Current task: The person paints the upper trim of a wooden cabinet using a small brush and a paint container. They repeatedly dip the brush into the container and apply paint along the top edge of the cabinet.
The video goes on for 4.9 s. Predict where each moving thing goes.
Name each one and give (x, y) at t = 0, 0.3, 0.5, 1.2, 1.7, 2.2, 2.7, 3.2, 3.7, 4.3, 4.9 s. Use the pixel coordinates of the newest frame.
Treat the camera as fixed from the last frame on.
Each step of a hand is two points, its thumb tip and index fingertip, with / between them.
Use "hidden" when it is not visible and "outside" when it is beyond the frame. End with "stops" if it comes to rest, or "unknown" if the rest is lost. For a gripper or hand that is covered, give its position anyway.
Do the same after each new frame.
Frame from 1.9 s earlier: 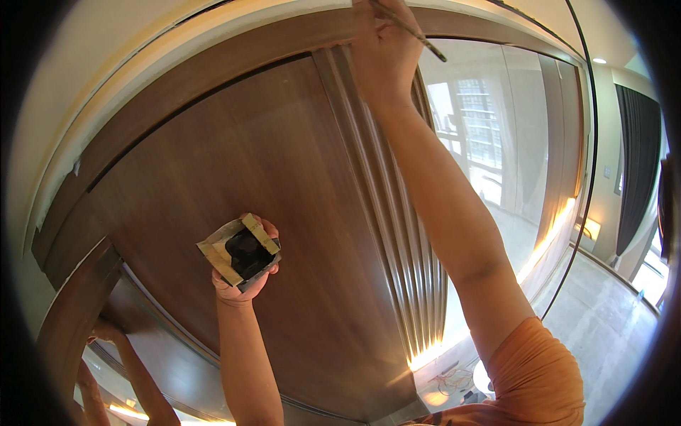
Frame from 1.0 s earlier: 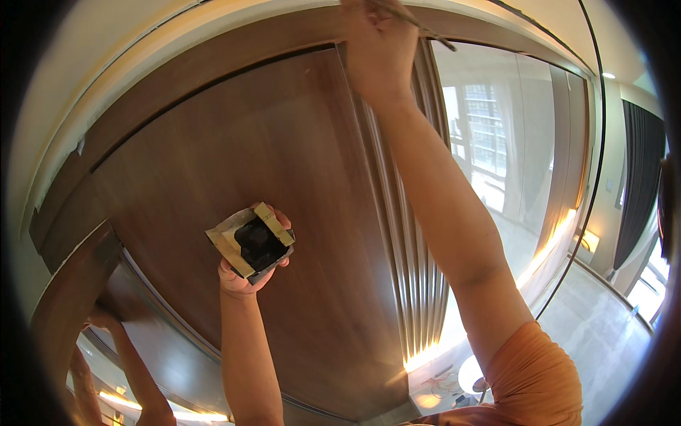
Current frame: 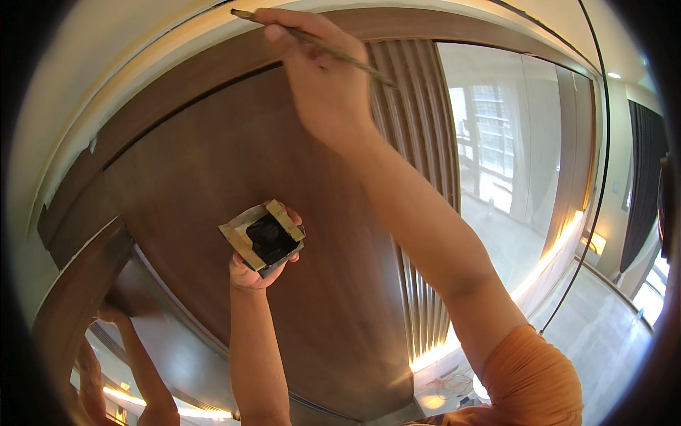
small thin paintbrush: (311, 40) (373, 134) (357, 165) (345, 188) (349, 179) (342, 121) (389, 23) (389, 12) (325, 58) (277, 56) (401, 42)
left hand: (230, 260)/(280, 203) (237, 263)/(280, 199) (242, 273)/(277, 199) (249, 270)/(279, 197) (243, 271)/(277, 198) (234, 260)/(275, 196) (235, 262)/(282, 200) (235, 262)/(278, 197) (229, 264)/(279, 201) (224, 262)/(283, 206) (216, 263)/(274, 206)
right hand: (281, 33)/(271, 19) (352, 122)/(334, 141) (308, 201)/(309, 212) (296, 212)/(294, 213) (298, 213)/(301, 214) (335, 105)/(318, 115) outside outside (295, 17)/(292, 1) (237, 38)/(231, 20) (361, 5)/outside

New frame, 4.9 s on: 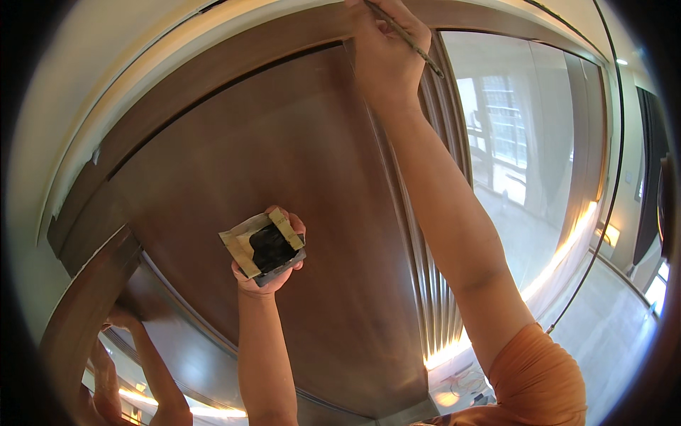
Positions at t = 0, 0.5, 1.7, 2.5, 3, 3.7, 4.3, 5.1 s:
small thin paintbrush: (400, 32) (348, 43) (434, 34) (387, 30) (368, 143) (334, 181) (350, 95) (465, 36)
small taped container of black paint: (264, 246) (262, 247) (255, 249) (249, 249) (269, 243) (270, 244) (266, 242) (256, 252)
left hand: (221, 269)/(279, 209) (221, 270)/(281, 214) (245, 242)/(272, 223) (249, 240)/(270, 225) (226, 274)/(280, 207) (233, 274)/(274, 201) (230, 268)/(280, 210) (223, 274)/(275, 220)
right hand: outside (322, 4)/outside outside (378, 6)/outside (306, 174)/(302, 179) (288, 215)/(288, 214) (372, 76)/(349, 83) outside

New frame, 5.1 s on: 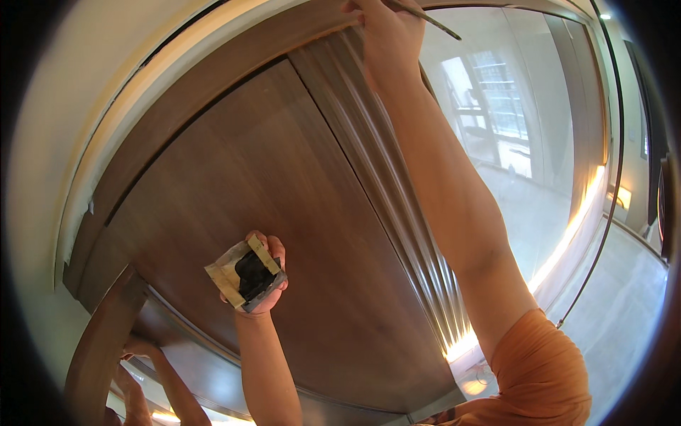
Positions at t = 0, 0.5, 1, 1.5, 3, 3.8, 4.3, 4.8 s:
small thin paintbrush: (419, 15) (428, 26) (336, 35) (395, 22) (358, 10) (491, 32) (420, 15) (435, 333)
left hand: (218, 300)/(259, 242) (228, 284)/(259, 245) (228, 284)/(259, 245) (232, 280)/(259, 246) (239, 264)/(257, 248) (236, 271)/(249, 251) (234, 266)/(251, 249) (215, 282)/(255, 237)
right hand: outside outside (306, 11)/outside outside outside outside outside (439, 331)/(427, 327)

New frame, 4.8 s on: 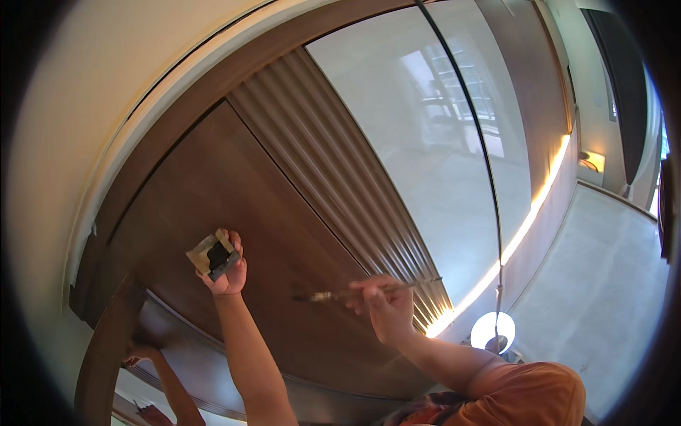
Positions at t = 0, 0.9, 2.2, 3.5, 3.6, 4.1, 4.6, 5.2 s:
small thin paintbrush: (364, 291) (411, 321) (411, 353) (404, 345) (409, 341) (403, 335) (387, 37) outside
small taped container of black paint: (214, 256) (336, 384) (363, 390) (355, 384) (356, 383) (345, 373) (251, 271) (265, 276)
left hand: (196, 272)/(223, 235) (337, 401)/(322, 367) (377, 407)/(345, 371) (370, 401)/(337, 367) (371, 401)/(338, 367) (354, 391)/(328, 362) (233, 286)/(252, 256) (246, 289)/(274, 257)
right hand: (366, 288)/(356, 287) (391, 336)/(390, 331) (383, 376)/(381, 374) (385, 365)/(386, 367) (388, 362)/(387, 365) (383, 351)/(383, 349) (360, 29)/(350, 27) outside

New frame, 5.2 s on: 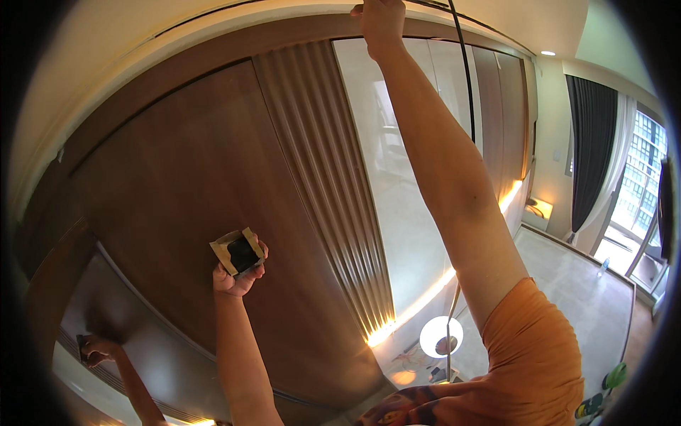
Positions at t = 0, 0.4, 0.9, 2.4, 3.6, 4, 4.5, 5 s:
small thin paintbrush: (428, 4) outside outside (308, 192) (298, 202) (289, 203) (395, 0) outside
small taped container of black paint: (238, 253) (241, 255) (244, 257) (251, 266) (261, 251) (255, 257) (249, 263) (248, 265)
left hand: (217, 265)/(250, 236) (222, 267)/(253, 238) (224, 271)/(257, 238) (231, 287)/(251, 237) (240, 268)/(269, 232) (231, 273)/(263, 241) (227, 277)/(262, 243) (227, 280)/(262, 245)
right hand: outside outside outside (287, 202)/(282, 201) (281, 220)/(284, 233) (289, 187)/(279, 201) outside outside

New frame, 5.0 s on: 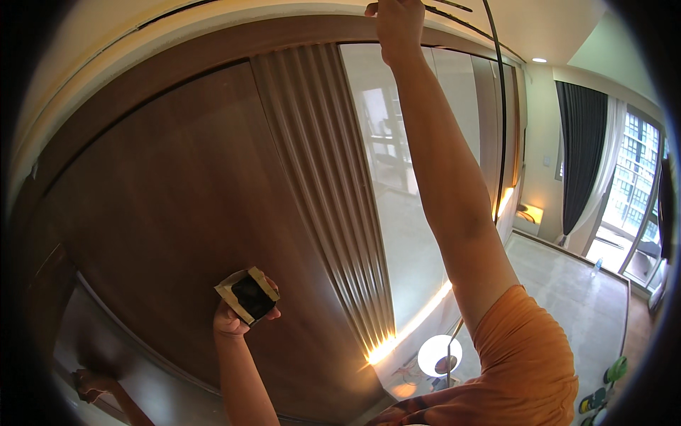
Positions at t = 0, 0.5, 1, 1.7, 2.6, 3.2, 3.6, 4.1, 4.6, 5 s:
small thin paintbrush: (443, 3) (439, 5) outside outside (418, 11) (387, 56) (386, 53) (383, 51) (376, 50) (384, 55)
small taped container of black paint: (248, 295) (247, 295) (248, 296) (248, 296) (251, 296) (241, 300) (230, 307) (229, 310) stops
left hand: (226, 313)/(261, 272) (226, 314)/(260, 272) (226, 314)/(262, 273) (227, 314)/(260, 273) (230, 313)/(262, 274) (223, 317)/(255, 279) (212, 315)/(240, 288) (210, 318)/(241, 291) (211, 317)/(243, 293) (212, 309)/(241, 295)
right hand: outside outside outside outside (380, 4)/(371, 1) (394, 52)/(384, 32) (395, 54)/(388, 45) (392, 45)/(384, 36) (383, 40)/(373, 33) (392, 43)/(383, 35)

